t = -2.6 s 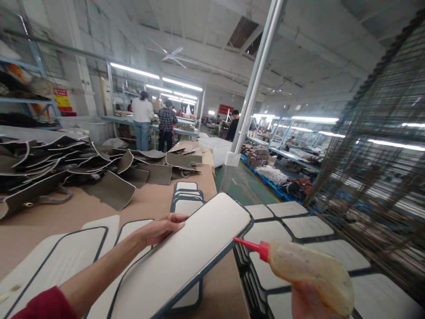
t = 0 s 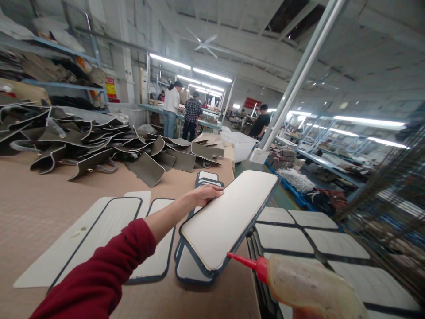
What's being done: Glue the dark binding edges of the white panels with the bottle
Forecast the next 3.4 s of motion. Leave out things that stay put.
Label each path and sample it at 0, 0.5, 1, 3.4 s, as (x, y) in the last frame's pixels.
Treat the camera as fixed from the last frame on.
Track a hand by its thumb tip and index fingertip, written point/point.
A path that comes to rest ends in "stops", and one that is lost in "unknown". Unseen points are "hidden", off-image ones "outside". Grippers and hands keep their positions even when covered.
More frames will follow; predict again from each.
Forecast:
glue bottle with red nozzle: (309, 287) (305, 288) (308, 260) (279, 266)
white panel with dark binding: (229, 219) (229, 212) (226, 212) (237, 227)
left hand: (231, 196)/(231, 194) (230, 191)/(230, 190) (229, 189)/(227, 187) (247, 208)/(250, 206)
right hand: (311, 284)/(317, 264) (301, 285)/(305, 273) (324, 262)/(306, 250) (282, 267)/(301, 262)

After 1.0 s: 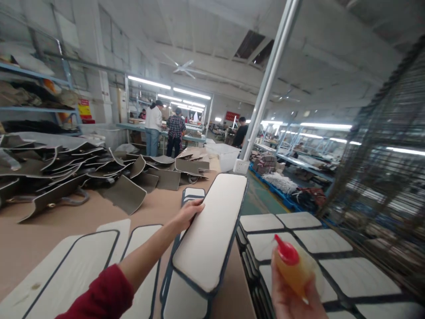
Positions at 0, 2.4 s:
glue bottle with red nozzle: (296, 269) (270, 282)
white panel with dark binding: (212, 230) (225, 246)
left hand: (213, 205)/(212, 203) (233, 224)/(237, 219)
right hand: (309, 269)/(293, 259) (273, 283)/(290, 272)

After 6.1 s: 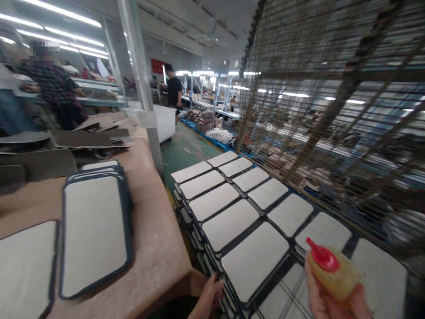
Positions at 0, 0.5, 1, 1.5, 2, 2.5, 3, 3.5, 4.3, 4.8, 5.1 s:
glue bottle with red nozzle: (333, 272) (239, 220) (173, 182) (170, 173) (169, 169) (166, 183) (147, 184) (161, 185) (160, 183) (139, 182) (164, 182)
white panel with dark binding: (94, 230) (94, 230) (105, 230) (100, 225) outside outside outside outside outside outside outside
left hand: (227, 285)/(225, 283) (76, 225)/(63, 220) (84, 218)/(73, 213) (67, 208)/(75, 205) (56, 212)/(69, 218) (11, 248)/(24, 241) outside/(29, 268) outside/(38, 263) outside/(35, 249) outside/(26, 257) outside/(19, 254)

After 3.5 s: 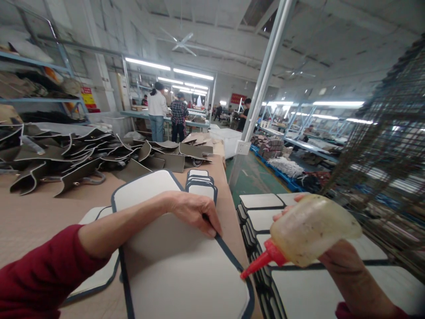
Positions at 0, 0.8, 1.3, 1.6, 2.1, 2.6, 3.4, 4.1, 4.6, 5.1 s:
glue bottle with red nozzle: (309, 230) (315, 231) (304, 224) (310, 228) (320, 234) (322, 237) (316, 242) (323, 255) (326, 255) (329, 255)
white panel with dark binding: (178, 259) (177, 250) (179, 250) (175, 249) (175, 244) (176, 239) (176, 239) (178, 236) (179, 230) (182, 223)
left hand: (214, 239)/(222, 247) (214, 232)/(214, 234) (215, 236)/(217, 239) (213, 232)/(213, 234) (212, 222)/(213, 225) (213, 213)/(210, 223) (211, 207)/(208, 215) (210, 206)/(206, 212) (206, 201)/(204, 206) (206, 194)/(207, 198)
right hand: (322, 221)/(300, 199) (324, 233)/(309, 204) (312, 228)/(297, 196) (316, 233)/(305, 201) (326, 239)/(317, 208) (326, 240)/(322, 213) (318, 252)/(317, 218) (320, 250)/(313, 231) unknown

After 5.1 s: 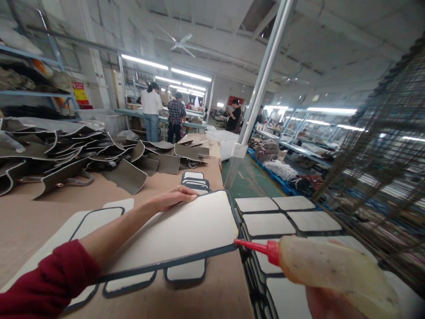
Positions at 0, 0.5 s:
glue bottle with red nozzle: (330, 270) (321, 263)
white panel with dark binding: (173, 233) (180, 242)
right hand: (321, 274)/(328, 245) (312, 263)/(339, 251)

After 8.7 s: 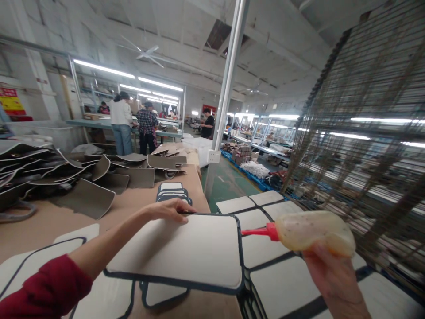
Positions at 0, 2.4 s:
glue bottle with red nozzle: (311, 233) (318, 271)
right hand: (310, 232)/(318, 218) (302, 279)/(329, 269)

